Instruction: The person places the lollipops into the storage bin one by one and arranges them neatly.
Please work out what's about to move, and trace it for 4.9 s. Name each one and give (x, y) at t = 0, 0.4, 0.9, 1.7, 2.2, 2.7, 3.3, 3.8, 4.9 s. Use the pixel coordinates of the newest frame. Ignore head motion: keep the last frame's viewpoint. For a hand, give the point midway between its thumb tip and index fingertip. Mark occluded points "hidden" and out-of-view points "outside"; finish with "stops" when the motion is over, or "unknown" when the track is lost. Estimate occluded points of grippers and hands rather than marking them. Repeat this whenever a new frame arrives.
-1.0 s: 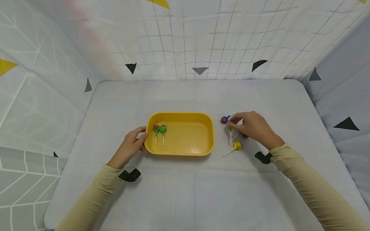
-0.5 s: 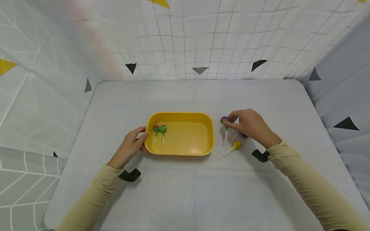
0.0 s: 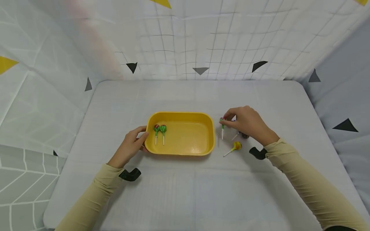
green and red lollipop: (223, 126) (217, 125) (208, 125) (196, 126) (188, 127) (183, 127) (175, 129) (170, 132) (169, 133)
right hand: (227, 122) (221, 121) (212, 121) (199, 123) (190, 123) (186, 123) (178, 126) (173, 130) (172, 131)

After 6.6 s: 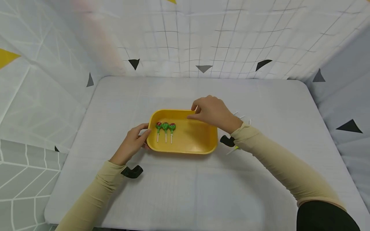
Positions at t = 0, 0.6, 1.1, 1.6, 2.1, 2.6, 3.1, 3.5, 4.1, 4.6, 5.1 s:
purple lollipop: (229, 117) (229, 117) (228, 117) (224, 115) (224, 118) (224, 121) (224, 122) (223, 122) (222, 118) (217, 116) (207, 120)
right hand: (194, 116) (227, 113) (231, 118) (227, 118) (225, 116) (227, 120) (227, 120) (226, 120) (225, 116) (221, 115) (210, 119)

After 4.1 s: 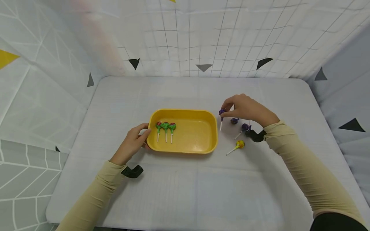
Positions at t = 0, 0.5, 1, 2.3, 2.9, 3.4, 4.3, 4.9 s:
purple lollipop: (222, 117) (218, 115) (207, 120) (184, 129) (179, 130) stops
right hand: (226, 115) (221, 114) (210, 119) (188, 127) (182, 128) stops

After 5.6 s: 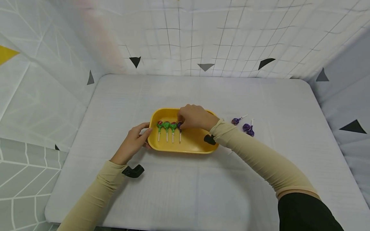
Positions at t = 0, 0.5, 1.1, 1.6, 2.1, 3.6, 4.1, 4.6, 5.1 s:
purple lollipop: (238, 119) (238, 119) (238, 119) (238, 119) (238, 119) (233, 126) (233, 125) (232, 124) (229, 121)
right hand: (183, 125) (186, 123) (203, 122) (223, 121) (236, 122) (237, 124) (235, 125) (235, 123) (232, 120)

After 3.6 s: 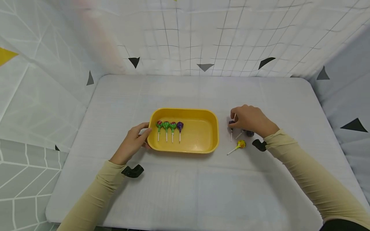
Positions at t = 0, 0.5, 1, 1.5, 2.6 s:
purple lollipop: (232, 127) (231, 127) (231, 126) (228, 123) (206, 123)
right hand: (235, 125) (234, 127) (233, 124) (231, 121) (209, 122)

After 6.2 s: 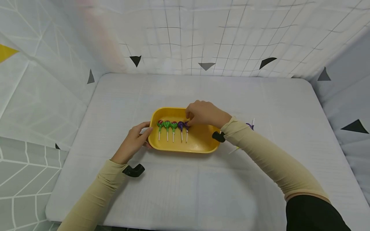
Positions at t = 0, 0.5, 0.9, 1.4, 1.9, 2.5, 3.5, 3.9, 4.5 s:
right hand: (191, 122) (198, 120) (210, 116) (227, 116) (242, 120) (252, 125) (250, 128) (249, 128) (246, 126)

